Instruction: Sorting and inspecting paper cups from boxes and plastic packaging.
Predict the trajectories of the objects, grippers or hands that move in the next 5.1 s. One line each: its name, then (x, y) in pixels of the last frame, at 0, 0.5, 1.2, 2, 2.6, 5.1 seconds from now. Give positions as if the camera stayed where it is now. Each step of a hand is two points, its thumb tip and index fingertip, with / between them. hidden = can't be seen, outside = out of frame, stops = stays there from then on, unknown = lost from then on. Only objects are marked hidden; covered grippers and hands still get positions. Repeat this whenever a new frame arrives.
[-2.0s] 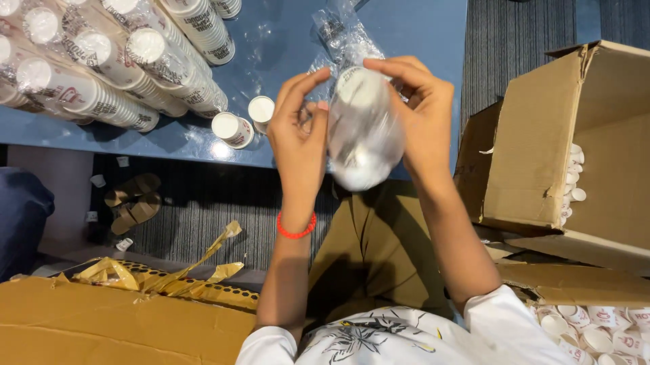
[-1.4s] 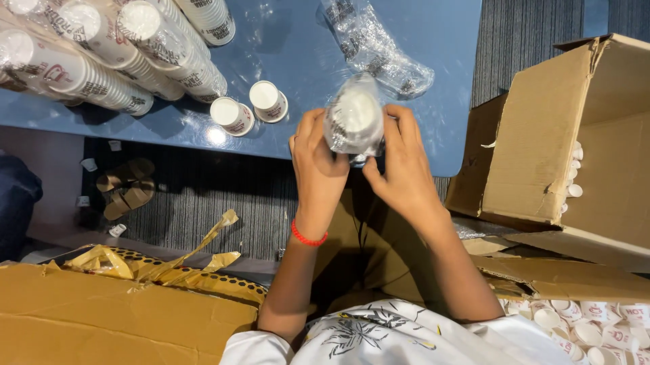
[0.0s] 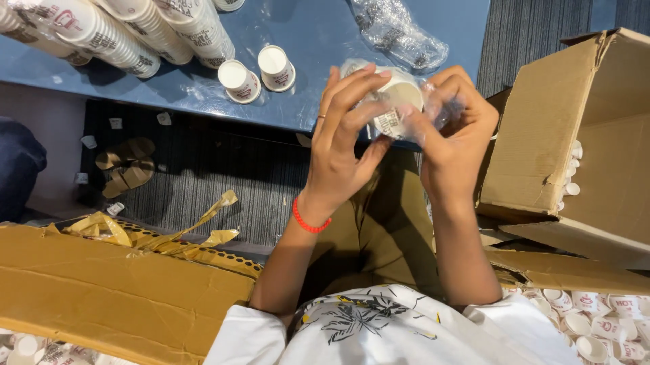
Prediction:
plastic-wrapped stack of paper cups: (386, 99) (379, 97) (364, 102) (345, 39) outside hidden
left hand: (398, 137)/(381, 103) (396, 128)/(377, 85) (364, 135)/(368, 100) (281, 123)/(254, 95) (288, 87)/(239, 46) unknown
right hand: (403, 111)/(429, 130) (378, 129)/(395, 99) (364, 135)/(373, 126) (342, 55)/(367, 6) outside outside

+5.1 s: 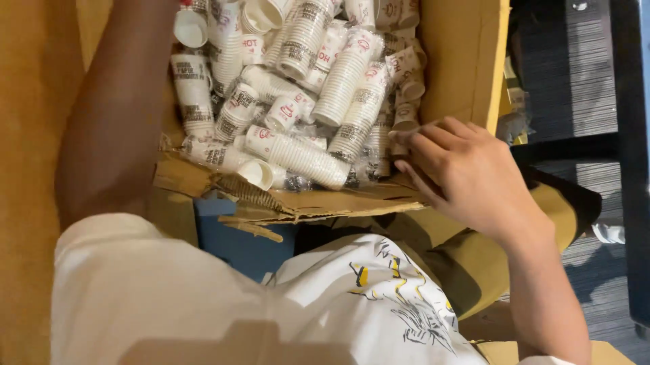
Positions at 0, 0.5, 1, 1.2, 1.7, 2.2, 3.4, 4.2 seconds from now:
right hand: (407, 172)/(408, 143) (403, 170)/(409, 144) (412, 188)/(427, 160) (410, 183)/(420, 155) (359, 65)/(371, 48) (357, 86)/(361, 79) (390, 149)/(406, 141) (376, 167)/(348, 127)

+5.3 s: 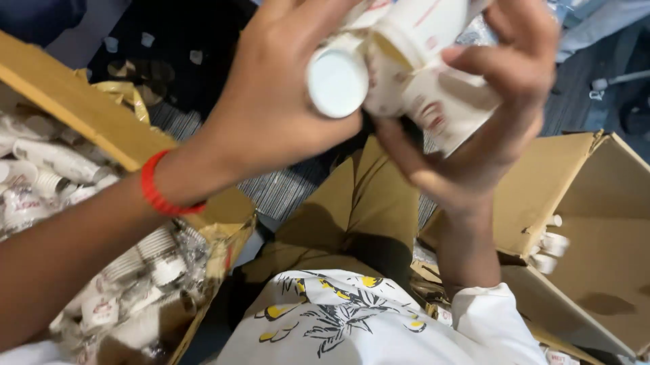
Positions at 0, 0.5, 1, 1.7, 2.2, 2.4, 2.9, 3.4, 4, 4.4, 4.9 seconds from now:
stack of paper cups: (423, 77) (423, 77) (423, 77) (423, 77) (449, 82) (453, 81) (456, 64) (443, 57) (443, 57) (442, 70) (439, 63)
white paper cup: (337, 81) outside (373, 23) (467, 20) (457, 71) (458, 74) hidden hidden hidden hidden hidden
white paper cup with red print: (452, 106) outside (480, 14) (491, 21) (507, 24) (500, 33) (464, 55) (438, 69) hidden hidden hidden
short stack of paper cups: hidden hidden (404, 15) (404, 15) (404, 15) (404, 15) (404, 15) (399, 5) (448, 32) (445, 66) hidden
white paper cup with red print: hidden hidden (444, 43) (444, 43) (444, 43) (444, 43) (444, 43) (442, 37) (457, 27) (504, 34) (447, 57)
left hand: (361, 95)/(369, 6) (437, 12)/outside (402, 26)/outside (478, 26)/(455, 1) (466, 85)/(459, 45) (471, 91)/(461, 45) (456, 90)/(448, 32) (394, 38)/(409, 4) (459, 48)/(436, 13) (451, 86)/(440, 52) (417, 99)/(429, 38)
right hand: (380, 116)/(466, 47) (452, 21)/outside (458, 19)/(473, 2) (482, 20)/(505, 17) (519, 28)/(519, 25) (509, 31)/(521, 32) (462, 64)/(476, 56) (448, 43)/(441, 24) (454, 30)/(469, 7) (525, 19)/(544, 6) (480, 14)/(471, 5)

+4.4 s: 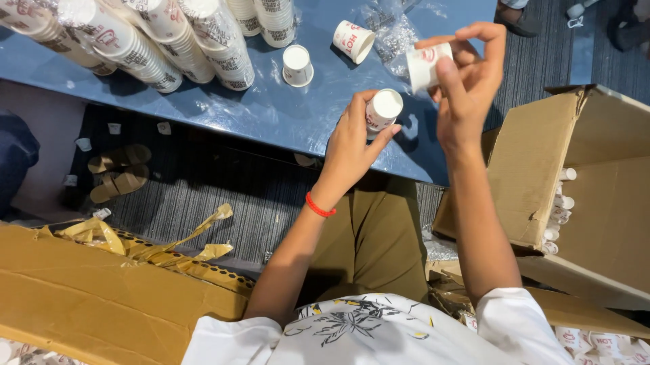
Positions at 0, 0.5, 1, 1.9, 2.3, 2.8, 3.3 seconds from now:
stack of paper cups: (381, 115) (373, 117) (373, 117) (369, 110) (378, 96) stops
white paper cup with red print: (297, 65) (297, 65) (297, 67) (376, 101) hidden hidden hidden
white paper cup with red print: (430, 67) (379, 107) (379, 107) hidden hidden hidden hidden
white paper cup with red print: (353, 41) (353, 41) (373, 37) hidden hidden hidden hidden
left hand: (397, 125)/(373, 95) (367, 149)/(353, 93) (321, 85)/(302, 55) (390, 123)/(354, 76) (343, 234)/(311, 198) outside (45, 271)/(51, 272)
right hand: (442, 56)/(460, 33) (394, 61)/(381, 53) (374, 52)/(389, 9) (363, 134)/(418, 73) (386, 133)/(444, 99) outside outside

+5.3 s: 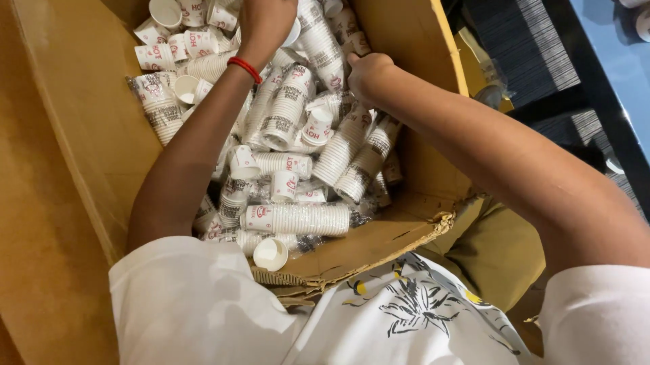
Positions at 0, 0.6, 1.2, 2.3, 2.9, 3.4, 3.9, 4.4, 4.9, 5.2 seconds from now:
short stack of paper cups: hidden (417, 3) hidden outside outside outside outside outside hidden hidden
white paper cup with red print: hidden hidden hidden (648, 230) outside outside outside outside outside outside
left hand: outside/(282, 1) outside outside outside outside outside outside outside outside outside
right hand: (371, 106)/(363, 91) (365, 88)/(344, 68) outside outside outside outside outside outside outside outside

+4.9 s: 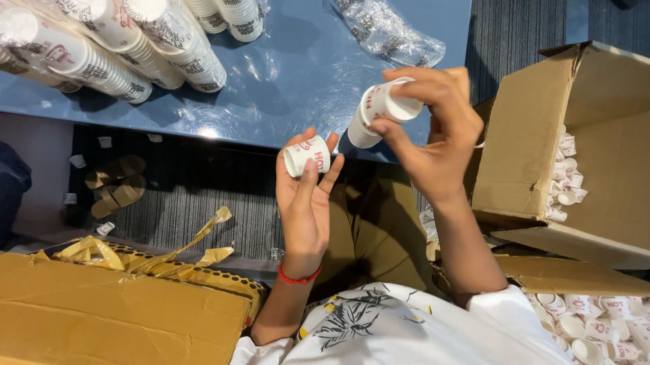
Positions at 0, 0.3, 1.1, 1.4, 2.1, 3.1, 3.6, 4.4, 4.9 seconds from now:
stack of paper cups: (370, 122) (387, 113) (386, 115) (386, 115) (375, 114) (375, 114) (375, 119) (378, 115) (405, 134)
clear plastic sleeve: (388, 32) (388, 32) (388, 32) (383, 28) (425, 196) (486, 210) (417, 104) (379, 115) (424, 131)
white paper cup with red print: (307, 156) (353, 128) (390, 108) (388, 106) (380, 102) (380, 102) hidden hidden hidden
left hand: (310, 161)/(303, 135) (386, 139)/(325, 98) (420, 115)/(385, 83) (411, 116)/(387, 76) (407, 184)/(377, 141) (361, 168)/(371, 164) (340, 135)/(348, 108) (398, 183)/(392, 184) (402, 157)/(393, 138)
right hand: (372, 118)/(405, 85) (365, 138)/(415, 79) (418, 96)/(425, 54) (415, 84)/(410, 67) (478, 227)/(491, 225) (428, 151)/(431, 150) (388, 135)/(390, 119) (412, 150)/(427, 160) (453, 148)/(439, 141)

